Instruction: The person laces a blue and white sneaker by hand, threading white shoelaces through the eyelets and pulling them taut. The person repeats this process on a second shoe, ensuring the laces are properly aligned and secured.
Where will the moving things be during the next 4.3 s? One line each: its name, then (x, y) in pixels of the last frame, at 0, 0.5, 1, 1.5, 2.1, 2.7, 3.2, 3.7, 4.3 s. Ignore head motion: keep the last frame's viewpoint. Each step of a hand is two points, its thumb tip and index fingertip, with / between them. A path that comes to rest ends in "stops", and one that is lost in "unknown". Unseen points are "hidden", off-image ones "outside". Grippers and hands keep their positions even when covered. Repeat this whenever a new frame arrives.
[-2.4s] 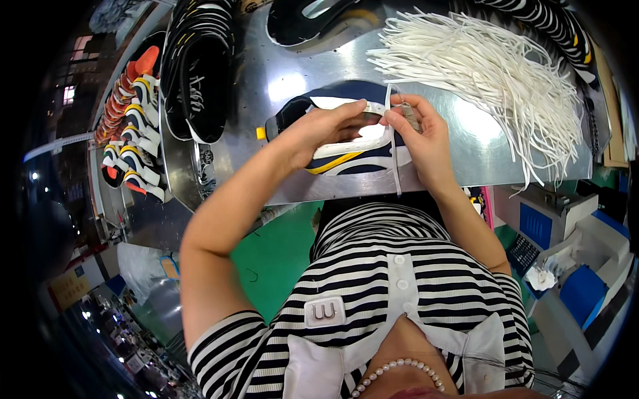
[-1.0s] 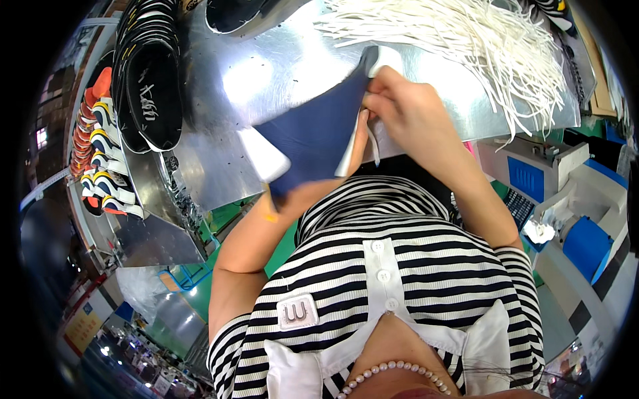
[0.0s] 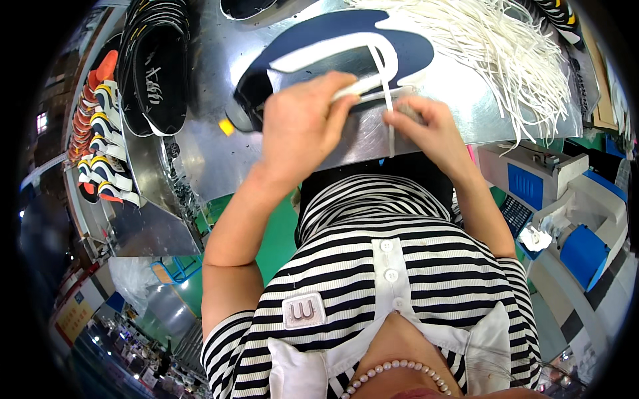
blue and white sneaker upper: (334, 70) (339, 86) (338, 88) (344, 85) (333, 84) (316, 58) (322, 69) (331, 74) (370, 90)
white shoelace: (387, 100) (409, 126) (377, 81) (386, 82) (385, 97) (380, 121) (376, 129) (377, 125) (244, 78)
lacing hook tool with gray handle: (409, 113) (438, 112) (410, 40) (414, 111) (432, 112) (449, 112) (436, 65) (432, 74) (471, 96)
left hand: (355, 95)/(349, 79) (352, 108)/(346, 96) (373, 89)/(359, 89) (377, 81)/(356, 83) (348, 125)/(364, 113) (338, 91)/(353, 78) (370, 86)/(361, 96) (349, 84)/(349, 80) (156, 97)/(152, 97)
right hand: (388, 128)/(393, 134) (414, 119)/(407, 109) (382, 39)/(382, 33) (398, 109)/(402, 103) (440, 113)/(436, 103) (454, 117)/(455, 102) (410, 70)/(417, 57) (411, 72)/(417, 72) (459, 94)/(455, 87)

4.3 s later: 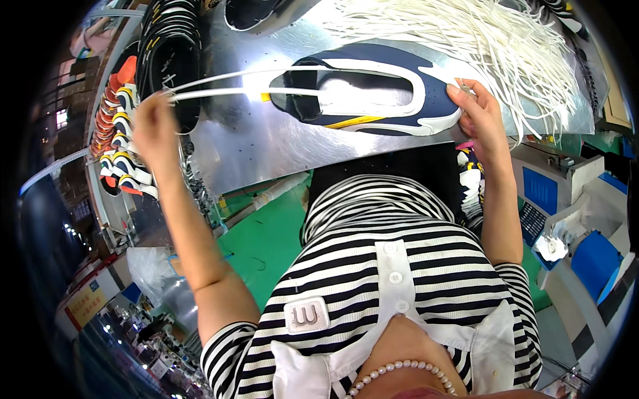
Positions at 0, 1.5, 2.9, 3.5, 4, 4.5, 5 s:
blue and white sneaker upper: (364, 90) (355, 96) (358, 107) (362, 107) (374, 101) (374, 99) (377, 96)
white shoelace: (245, 84) (392, 112) (392, 129) (388, 118) (410, 104) (412, 107) (406, 97)
lacing hook tool with gray handle: (466, 91) hidden hidden (425, 139) (445, 103) (426, 116) (424, 121)
left hand: (168, 101)/(165, 101) (372, 88)/(365, 88) (72, 199)/(66, 192) (361, 117)/(359, 108) (384, 114)/(376, 104) (397, 123)/(377, 107) (405, 138)/(403, 119)
right hand: (452, 88)/(450, 83) (406, 95)/(410, 89) (404, 61)/(407, 54) (406, 132)/(403, 126) (420, 99)/(419, 97) (422, 116)/(423, 110) (407, 123)/(412, 122)

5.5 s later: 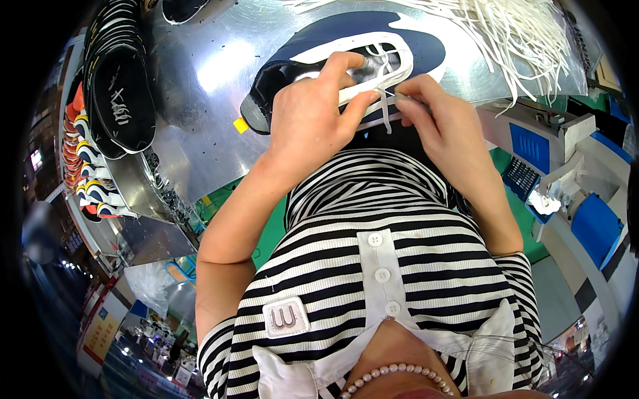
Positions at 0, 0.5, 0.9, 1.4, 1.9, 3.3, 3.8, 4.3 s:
blue and white sneaker upper: (344, 72) (344, 69) (348, 68) (339, 71) (332, 86) (329, 86) stops
white shoelace: (382, 78) (384, 75) (379, 65) (376, 111) (374, 95) (375, 73) (370, 78) (373, 83)
lacing hook tool with gray handle: (401, 97) (409, 103) (394, 95) (372, 85) (386, 45) (399, 26) (376, 75) (421, 75)
left hand: (373, 97)/(354, 67) (372, 95)/(355, 73) (381, 107)/(386, 91) (364, 121)/(358, 111) (362, 111)/(325, 57) (346, 69)/(322, 62) (347, 62)/(321, 54) (351, 69)/(326, 59)
right hand: (402, 102)/(403, 95) (407, 107)/(408, 105) (388, 92)/(396, 90) (374, 92)/(362, 75) (359, 55)/(355, 47) (381, 33)/(380, 30) (376, 69)/(359, 62) (398, 84)/(377, 73)

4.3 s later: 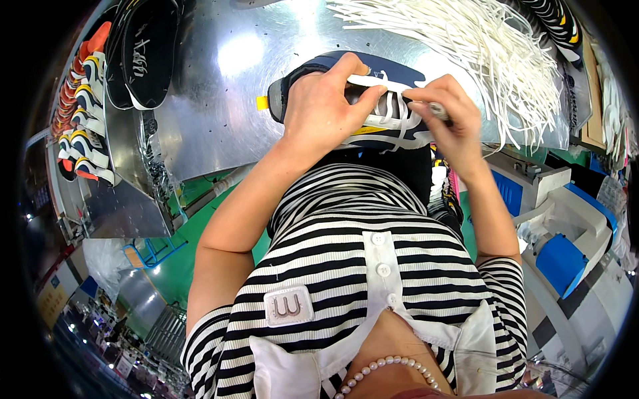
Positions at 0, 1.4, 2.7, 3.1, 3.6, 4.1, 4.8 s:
blue and white sneaker upper: (354, 100) (360, 104) (358, 100) (359, 100) (368, 99) (372, 85) (387, 69)
white shoelace: (394, 108) (394, 110) (397, 115) (397, 121) (400, 118) (398, 91) (414, 82)
lacing hook tool with gray handle: (436, 111) (428, 57) (416, 105) (423, 116) (439, 103) (453, 93) (440, 118)
left hand: (381, 91)/(361, 76) (384, 113)/(367, 88) (380, 103)/(365, 90) (377, 106)/(367, 91) (370, 103)/(368, 80) (356, 91)/(341, 52) (386, 101)/(384, 85)
right hand: (414, 114)/(402, 100) (402, 59)/(399, 59) (414, 109)/(415, 103) (407, 113)/(412, 108) (433, 115)/(434, 104) (442, 97)/(439, 91) (415, 114)/(413, 109)

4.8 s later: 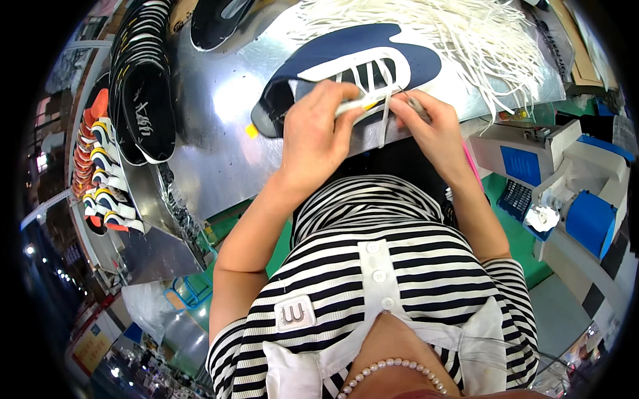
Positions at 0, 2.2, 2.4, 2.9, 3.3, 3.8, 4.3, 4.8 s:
blue and white sneaker upper: (347, 78) (333, 96) (321, 107) (336, 106) (322, 113) (325, 109) (322, 104) (326, 101)
white shoelace: (377, 82) (362, 124) (351, 120) (353, 116) (354, 112) (354, 110) (340, 119) (353, 99)
lacing hook tool with gray handle: (417, 108) (364, 115) (351, 104) (359, 90) (366, 79) (387, 94) (391, 85) (394, 77)
left hand: (357, 107)/(349, 94) (352, 127)/(346, 123) (345, 129)/(340, 125) (354, 133)/(346, 109) (346, 101)/(313, 80) (346, 106)/(324, 87) (330, 103)/(316, 82) (331, 96)/(310, 66)
right hand: (392, 111)/(391, 107) (407, 107)/(393, 84) (362, 114)/(362, 104) unknown

